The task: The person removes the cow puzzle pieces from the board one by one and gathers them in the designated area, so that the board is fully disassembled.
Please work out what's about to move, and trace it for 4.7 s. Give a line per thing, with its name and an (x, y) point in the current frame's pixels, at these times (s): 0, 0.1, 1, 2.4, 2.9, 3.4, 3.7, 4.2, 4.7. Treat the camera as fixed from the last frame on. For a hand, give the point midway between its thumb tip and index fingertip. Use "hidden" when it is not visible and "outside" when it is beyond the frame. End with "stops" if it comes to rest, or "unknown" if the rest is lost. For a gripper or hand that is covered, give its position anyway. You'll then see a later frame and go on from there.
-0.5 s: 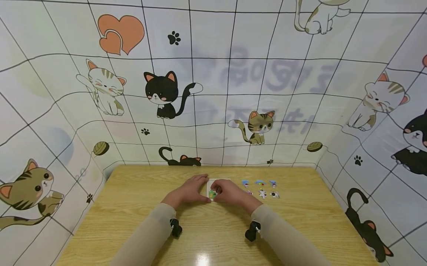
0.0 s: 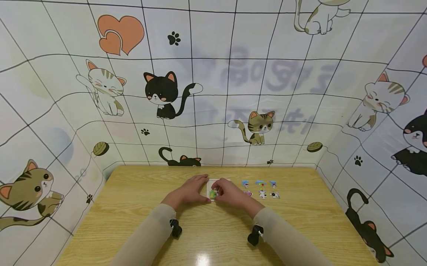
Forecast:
light green puzzle piece: (213, 194) (214, 194) (227, 195) (251, 198) (250, 200) (249, 202) stops
right hand: (216, 195) (216, 194) (229, 195) (254, 199) (253, 200) (253, 202) (252, 205) stops

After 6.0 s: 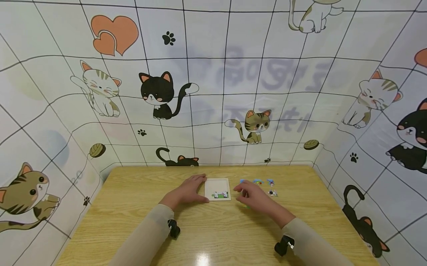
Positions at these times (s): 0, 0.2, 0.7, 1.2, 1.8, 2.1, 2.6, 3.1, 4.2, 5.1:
green and white cow puzzle piece: (218, 195) (218, 195) (217, 196) (217, 196) (217, 195) (217, 195) (218, 194) (217, 194) (235, 193) (253, 193)
right hand: (238, 195) (230, 194) (219, 197) (219, 197) (220, 197) (220, 196) (219, 196) (219, 196) (236, 194) (253, 194)

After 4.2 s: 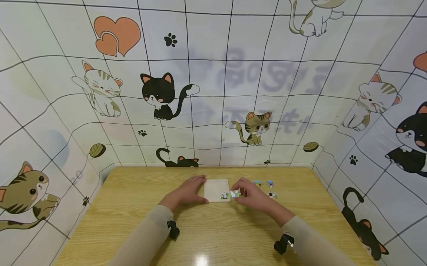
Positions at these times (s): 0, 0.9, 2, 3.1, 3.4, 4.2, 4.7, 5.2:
green and white cow puzzle piece: (235, 194) (253, 194) (262, 198) (263, 206) (263, 206) (262, 206) (259, 207) hidden
right hand: (235, 195) (253, 196) (263, 199) (264, 207) (264, 208) (264, 207) (261, 202) (246, 196)

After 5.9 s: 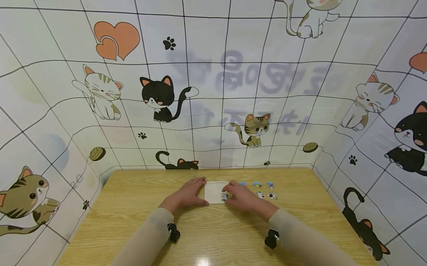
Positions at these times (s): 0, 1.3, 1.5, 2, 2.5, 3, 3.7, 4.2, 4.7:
white and green corner puzzle piece: (224, 197) (224, 197) (225, 197) (224, 196) (227, 196) (232, 195) (248, 195) (259, 197) (271, 199)
right hand: (226, 197) (224, 200) (224, 200) (225, 199) (227, 197) (233, 196) (249, 197) (260, 199) (271, 201)

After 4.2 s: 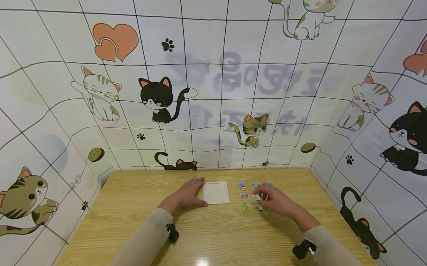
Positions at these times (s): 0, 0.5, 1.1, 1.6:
white and green corner puzzle piece: (258, 197) (269, 199) (274, 201) (275, 202)
right hand: (258, 199) (269, 200) (275, 203) (278, 205)

